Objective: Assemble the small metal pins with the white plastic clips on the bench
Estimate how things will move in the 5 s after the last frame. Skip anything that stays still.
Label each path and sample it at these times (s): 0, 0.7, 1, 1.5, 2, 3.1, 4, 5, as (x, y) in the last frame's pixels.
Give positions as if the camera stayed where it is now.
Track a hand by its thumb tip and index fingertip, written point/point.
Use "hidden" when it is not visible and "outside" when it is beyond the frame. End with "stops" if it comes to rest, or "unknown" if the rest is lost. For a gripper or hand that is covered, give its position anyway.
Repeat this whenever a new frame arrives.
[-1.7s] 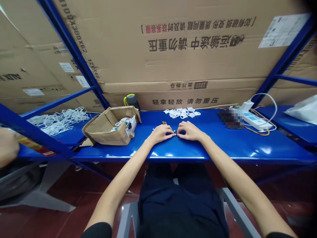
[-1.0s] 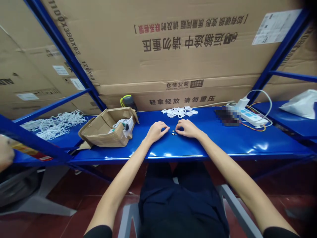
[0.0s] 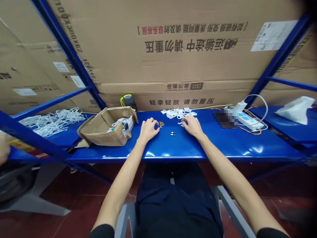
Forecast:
left hand: (159, 127)/(158, 126) (170, 126)/(170, 127) (174, 124)/(174, 123) (173, 123)/(173, 124) (172, 123)/(172, 124) (170, 123)/(170, 123) (172, 124)/(172, 124) (173, 125)/(172, 125)
right hand: (183, 122)/(181, 122) (172, 127)/(172, 126) (176, 123)/(175, 124) (175, 123)/(174, 124) (176, 122)/(175, 123) (179, 125)/(178, 126) (174, 124)/(175, 124) (176, 124)/(174, 122)

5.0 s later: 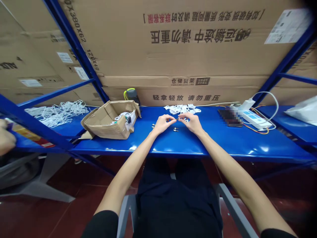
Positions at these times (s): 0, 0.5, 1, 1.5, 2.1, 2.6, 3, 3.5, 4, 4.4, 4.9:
metal pin with white clip: (177, 120) (177, 121) (176, 120) (177, 122) (176, 125) stops
left hand: (176, 121)/(175, 121) (177, 122)/(176, 122) (176, 120)/(176, 120) (177, 123)/(176, 123) (164, 117)/(167, 117) (162, 118)/(166, 119) (163, 119)/(164, 121) (166, 120)/(167, 122) (170, 119)/(170, 120) stops
right hand: (179, 119)/(177, 118) (180, 121)/(178, 122) (178, 120)/(177, 118) (177, 121)/(177, 123) (176, 125)/(176, 126) (176, 126)/(176, 127) (176, 126)/(177, 127) (177, 126)/(177, 127) (179, 122)/(177, 122) (182, 120)/(179, 121) (183, 120)/(181, 118)

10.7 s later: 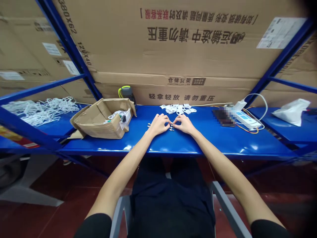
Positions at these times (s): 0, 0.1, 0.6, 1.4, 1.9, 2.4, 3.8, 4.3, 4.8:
left hand: (169, 124)/(171, 125) (169, 124)/(170, 125) (167, 121)/(170, 121) (172, 123)/(170, 124) (171, 123)/(170, 124) (169, 120)/(169, 120) (169, 141)/(169, 132) stops
right hand: (172, 125)/(172, 125) (172, 124)/(172, 124) (173, 122)/(174, 123) (174, 123)/(173, 124) (174, 123)/(173, 124) (174, 123)/(174, 123) (178, 139)/(179, 130) (178, 139)/(179, 130) (176, 140)/(180, 127)

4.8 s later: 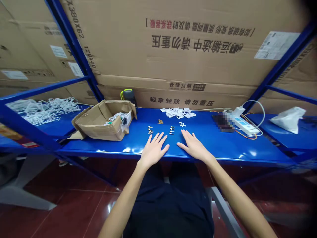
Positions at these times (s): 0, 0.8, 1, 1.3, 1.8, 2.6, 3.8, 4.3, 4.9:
left hand: (169, 145)/(168, 136) (150, 128)/(149, 122) (151, 115)/(151, 110) (158, 121)/(157, 122) (171, 122)/(171, 124) (173, 123)/(172, 123) (171, 120)/(170, 122) (173, 121)/(173, 122) (173, 119)/(173, 120)
right hand: (176, 143)/(180, 130) (146, 136)/(147, 126) (152, 127)/(153, 118) (184, 116)/(181, 110) (182, 124)/(180, 122) (179, 122)/(179, 123) (172, 121)/(174, 120) (174, 122)/(175, 120) (174, 121)/(176, 118)

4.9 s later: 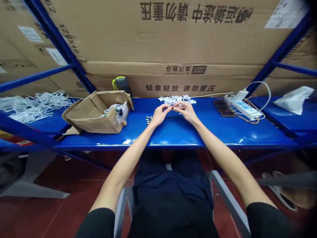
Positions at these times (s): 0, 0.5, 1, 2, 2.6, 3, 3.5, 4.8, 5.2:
metal pin with white clip: (173, 108) (173, 107) (173, 108) (172, 112) (172, 112) (172, 113) (173, 113) (169, 123) (169, 123)
left hand: (172, 108)/(172, 109) (171, 108)/(171, 108) (171, 109)/(170, 110) (171, 111)/(170, 112) (170, 112)/(171, 114) (171, 112)/(171, 113) (172, 112)/(171, 113) (164, 108)/(167, 108) (156, 111)/(157, 111)
right hand: (173, 109)/(174, 106) (173, 109)/(175, 107) (173, 109)/(177, 109) (174, 112)/(174, 111) (175, 114)/(173, 115) (172, 113)/(172, 112) (173, 112)/(172, 114) (175, 115)/(173, 116) (182, 113)/(180, 112)

